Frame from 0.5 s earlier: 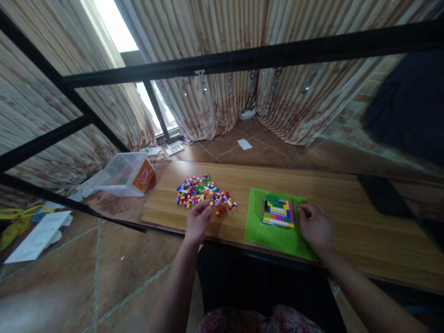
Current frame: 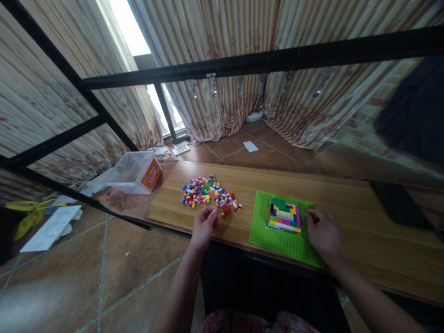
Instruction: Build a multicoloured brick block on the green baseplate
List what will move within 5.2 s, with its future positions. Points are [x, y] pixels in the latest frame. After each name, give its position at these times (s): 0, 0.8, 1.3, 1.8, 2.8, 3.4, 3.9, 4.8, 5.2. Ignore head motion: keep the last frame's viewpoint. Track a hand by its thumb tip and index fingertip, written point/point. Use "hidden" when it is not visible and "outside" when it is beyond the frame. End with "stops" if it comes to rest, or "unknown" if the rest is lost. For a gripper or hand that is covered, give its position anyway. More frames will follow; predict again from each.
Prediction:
left hand: [219, 210]/[217, 213] [213, 206]/[215, 200] [212, 201]/[214, 200] [243, 206]/[243, 205] [273, 203]/[276, 202] [270, 205]/[274, 200] [273, 199]/[274, 196] [269, 199]/[268, 196] [219, 206]/[220, 204]

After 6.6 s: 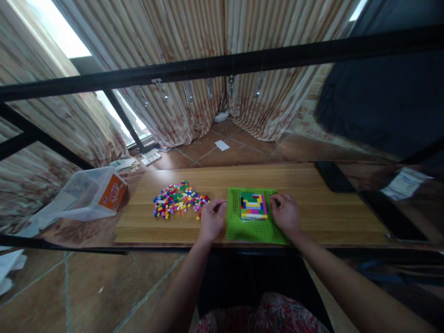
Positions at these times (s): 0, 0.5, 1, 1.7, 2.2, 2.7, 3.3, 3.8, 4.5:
long white brick: hidden [162, 201] [162, 201] [162, 201] hidden hidden hidden hidden [244, 199]
left hand: [225, 204]/[227, 204] [239, 199]/[241, 200] [241, 199]/[242, 199] [242, 198]/[242, 197] [212, 216]/[213, 216] [166, 218]/[168, 214] [159, 206]/[163, 203] [166, 203]/[165, 205] [241, 201]/[243, 204]

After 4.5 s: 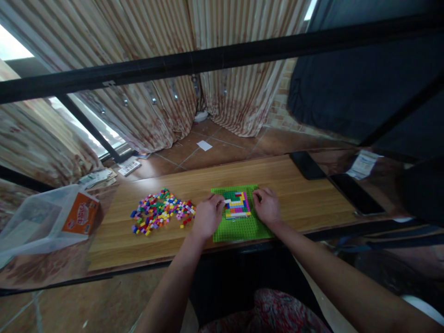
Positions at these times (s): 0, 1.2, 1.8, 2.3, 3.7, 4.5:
left hand: [224, 203]/[226, 205] [230, 199]/[228, 191] [230, 198]/[231, 192] [230, 197]/[229, 192] [199, 212]/[203, 213] [217, 206]/[222, 206]

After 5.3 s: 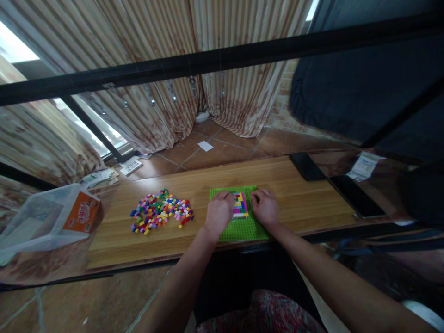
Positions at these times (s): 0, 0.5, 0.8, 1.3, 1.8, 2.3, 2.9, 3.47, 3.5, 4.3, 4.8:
left hand: [234, 201]/[235, 203] [232, 200]/[235, 201] [231, 201]/[226, 193] [234, 202]/[228, 192] [207, 227]/[203, 216] [137, 247]/[139, 235] [134, 228]/[133, 214] [138, 226]/[141, 215] stops
right hand: [253, 196]/[251, 198] [254, 196]/[251, 198] [254, 196]/[251, 198] [254, 197]/[252, 198] [253, 196]/[251, 198] [250, 196]/[248, 197] [186, 219]/[184, 218] [189, 211]/[186, 213] [187, 212]/[186, 215] [187, 212]/[186, 216] [183, 213]/[180, 214]

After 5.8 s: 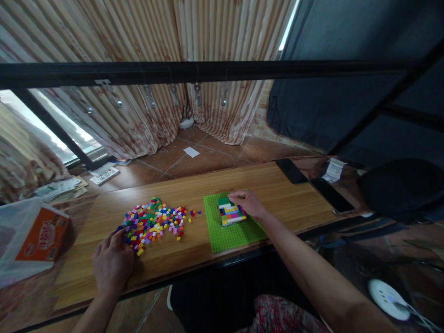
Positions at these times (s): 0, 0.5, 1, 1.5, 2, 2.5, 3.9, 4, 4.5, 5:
right hand: [230, 199]/[228, 198] [227, 200]/[226, 199] [227, 201]/[226, 200] [232, 196]/[230, 192] [201, 223]/[198, 225] [183, 224]/[180, 227] [235, 204]/[232, 203] [234, 201]/[232, 201] [228, 200]/[228, 203] [229, 199]/[230, 198]

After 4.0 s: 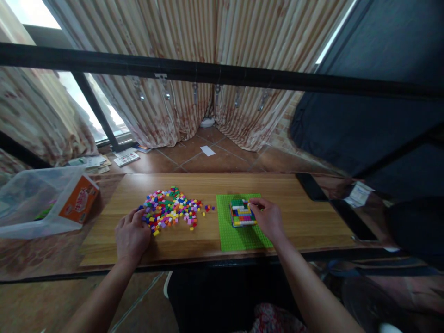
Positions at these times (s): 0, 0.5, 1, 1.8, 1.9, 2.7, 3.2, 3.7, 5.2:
small pale brick: hidden hidden hidden hidden hidden hidden hidden [195, 209] [245, 202]
right hand: [251, 204]/[248, 203] [245, 201]/[244, 204] [246, 200]/[246, 200] [243, 203]/[243, 202] [246, 201]/[245, 200] [198, 206]/[193, 208] [197, 211]/[194, 211] [196, 210]/[193, 211] [248, 205]/[243, 198]

